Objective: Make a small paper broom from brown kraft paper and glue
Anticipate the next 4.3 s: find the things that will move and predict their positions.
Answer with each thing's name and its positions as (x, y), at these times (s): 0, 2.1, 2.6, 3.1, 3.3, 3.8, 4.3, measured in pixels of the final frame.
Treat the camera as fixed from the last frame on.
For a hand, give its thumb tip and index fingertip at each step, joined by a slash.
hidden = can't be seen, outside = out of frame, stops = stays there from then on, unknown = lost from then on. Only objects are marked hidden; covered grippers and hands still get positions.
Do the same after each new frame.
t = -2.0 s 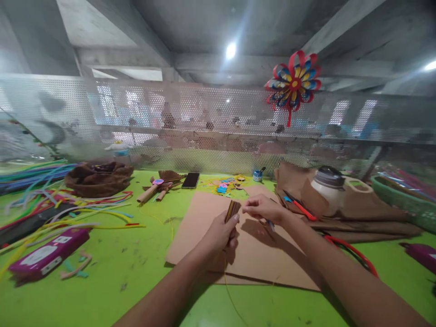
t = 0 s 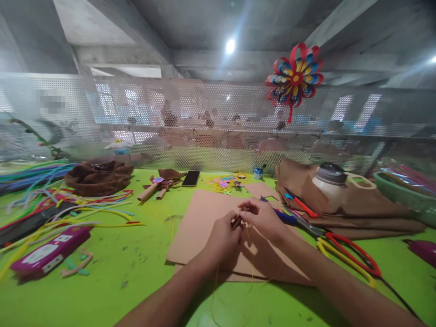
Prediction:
small blue paper cutout: (289, 196) hidden (277, 186) (276, 187) (275, 188) (276, 189) (271, 190)
thin yellow string: (248, 242) (219, 273) hidden hidden hidden hidden hidden
left hand: (241, 227)/(244, 223) (243, 219)/(244, 231) (242, 217)/(247, 226) (243, 218)/(249, 231) (243, 218)/(249, 230) stops
right hand: (240, 212)/(237, 208) (279, 196)/(279, 192) (279, 183)/(281, 181) (274, 185)/(276, 182) (274, 186)/(276, 183) (276, 183)/(277, 181) (267, 182)/(268, 180)

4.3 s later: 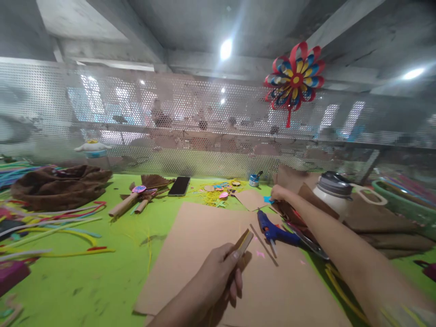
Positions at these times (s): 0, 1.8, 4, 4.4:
small blue paper cutout: (268, 200) hidden (239, 189) (239, 189)

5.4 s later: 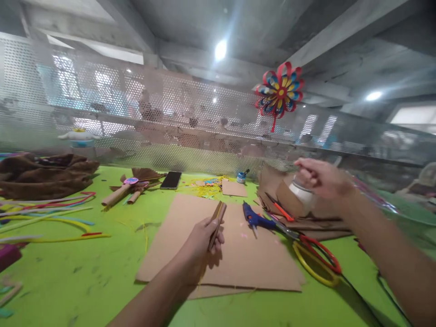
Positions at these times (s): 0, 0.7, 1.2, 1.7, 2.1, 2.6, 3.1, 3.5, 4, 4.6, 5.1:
folded brown kraft paper strip: (217, 221) (225, 223) (239, 234) (232, 229) (217, 219) (207, 215) (209, 219) (205, 213) (201, 209) stops
blue hot glue gun: (255, 219) (255, 219) (255, 219) (255, 219) (252, 217) (257, 211) (264, 206) (250, 213) (235, 233) stops
red and yellow handled scissors: (303, 243) (303, 243) (303, 243) (303, 243) (303, 243) (303, 243) (303, 243) (303, 243) (303, 243) (301, 246) (321, 230)
thin yellow string: (204, 277) (199, 320) (230, 302) (204, 308) (203, 310) (200, 269) (203, 265) (201, 283) (201, 279) (199, 268) (198, 274)
left hand: (219, 218)/(223, 223) (229, 221)/(231, 227) (247, 235)/(246, 243) (237, 232)/(237, 245) (220, 223)/(224, 226) (211, 217)/(213, 221) (213, 219)/(216, 224) (211, 216)/(211, 219) (207, 212)/(208, 213) stops
right hand: (299, 163)/(292, 167) (240, 221)/(236, 224) (245, 216)/(244, 224) (250, 205)/(246, 216) (260, 226)/(251, 219) (258, 219)/(252, 213) (267, 207)/(255, 214) (251, 218)/(246, 210) (252, 238)/(245, 226) (306, 259)/(292, 237) (337, 243)/(321, 227)

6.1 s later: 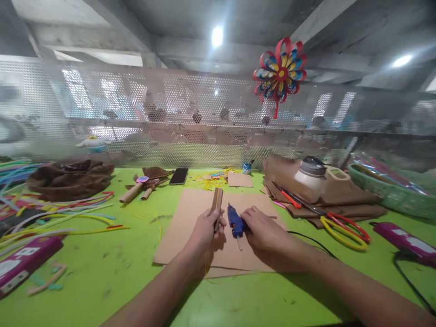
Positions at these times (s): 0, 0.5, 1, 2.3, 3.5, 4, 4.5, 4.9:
folded brown kraft paper strip: (217, 206) (220, 209) (219, 209) (207, 194) (224, 210) stops
blue hot glue gun: (236, 222) (267, 194) (278, 197) (264, 203) (262, 210) (260, 213) (262, 208) (261, 212)
thin yellow string: (206, 267) (210, 282) (211, 279) (214, 264) (219, 270) stops
left hand: (219, 209)/(223, 212) (224, 211)/(226, 216) (223, 210)/(226, 214) (212, 198)/(214, 196) (228, 212)/(231, 216) (231, 212)/(233, 218) stops
right hand: (250, 230)/(242, 227) (268, 201)/(260, 209) (280, 200)/(273, 210) (272, 204)/(258, 212) (266, 219)/(260, 230) (263, 220)/(262, 234) stops

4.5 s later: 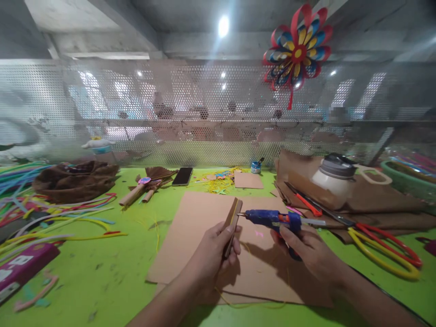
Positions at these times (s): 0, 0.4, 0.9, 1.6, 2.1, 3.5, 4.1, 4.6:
right hand: (279, 230)/(277, 247) (277, 234)/(275, 252) (278, 230)/(274, 246) (276, 234)/(273, 248) (278, 227)/(273, 241) (279, 229)/(273, 242) (279, 225)/(274, 238) (278, 228)/(278, 247)

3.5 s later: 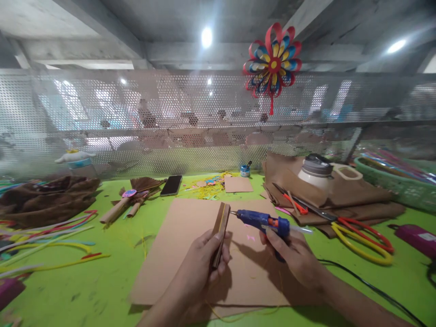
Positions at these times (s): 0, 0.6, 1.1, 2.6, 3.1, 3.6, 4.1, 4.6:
right hand: (268, 232)/(264, 247) (268, 229)/(265, 242) (267, 232)/(269, 251) (270, 223)/(269, 242) (269, 227)/(269, 245) (270, 228)/(269, 246) (269, 227)/(266, 241) (271, 225)/(264, 237)

